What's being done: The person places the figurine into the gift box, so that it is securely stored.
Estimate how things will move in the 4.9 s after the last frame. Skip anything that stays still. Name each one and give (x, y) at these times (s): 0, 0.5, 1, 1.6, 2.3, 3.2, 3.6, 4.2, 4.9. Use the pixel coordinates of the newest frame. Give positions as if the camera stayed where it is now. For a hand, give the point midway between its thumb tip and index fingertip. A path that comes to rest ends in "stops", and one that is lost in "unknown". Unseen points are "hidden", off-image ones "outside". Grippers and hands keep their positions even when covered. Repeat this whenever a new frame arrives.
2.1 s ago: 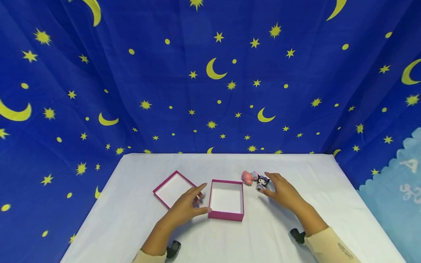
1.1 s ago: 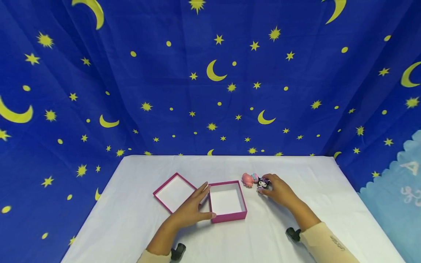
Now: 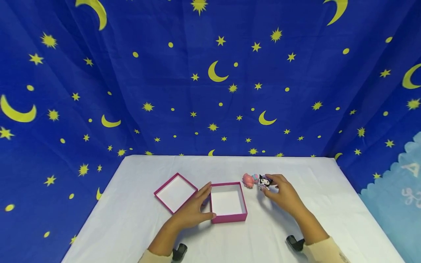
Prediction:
black and purple figurine: (266, 183) (260, 184) (253, 188) (242, 191) (231, 196) (223, 202) (220, 203) stops
right hand: (262, 183) (258, 185) (251, 188) (241, 193) (231, 198) (222, 203) (219, 203) (218, 204) (219, 195)

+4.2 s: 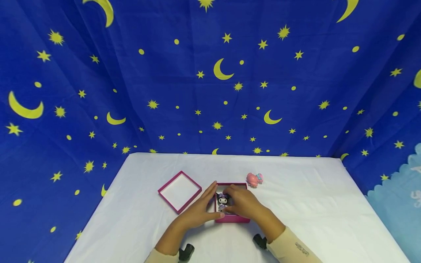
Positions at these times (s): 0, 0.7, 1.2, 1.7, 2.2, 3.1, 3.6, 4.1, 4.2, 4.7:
right hand: (222, 203) (223, 194) (231, 182) (244, 175) (249, 173) (251, 178) (250, 184) (251, 188) stops

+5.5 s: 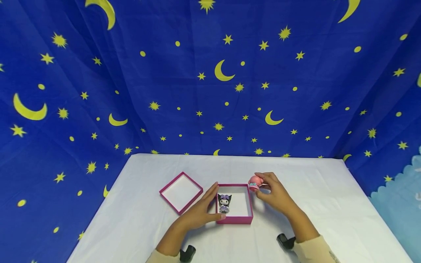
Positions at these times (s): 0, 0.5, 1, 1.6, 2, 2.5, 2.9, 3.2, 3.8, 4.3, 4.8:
pink and white figurine: (256, 183) (254, 184) (249, 189) (244, 193) (240, 197) (238, 200) (239, 203) stops
right hand: (254, 184) (252, 184) (245, 189) (240, 192) (237, 198) (235, 200) (236, 203) (236, 204) (238, 204) (239, 201) (245, 202)

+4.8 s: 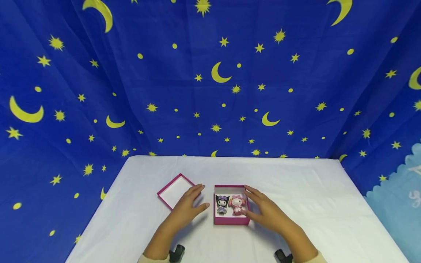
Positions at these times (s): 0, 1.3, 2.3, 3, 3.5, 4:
magenta gift box lid: (178, 192) (179, 191) (187, 183) (199, 182) (209, 187) (213, 192)
left hand: (205, 195) (192, 202) (186, 183) (188, 179) (193, 181) (198, 184)

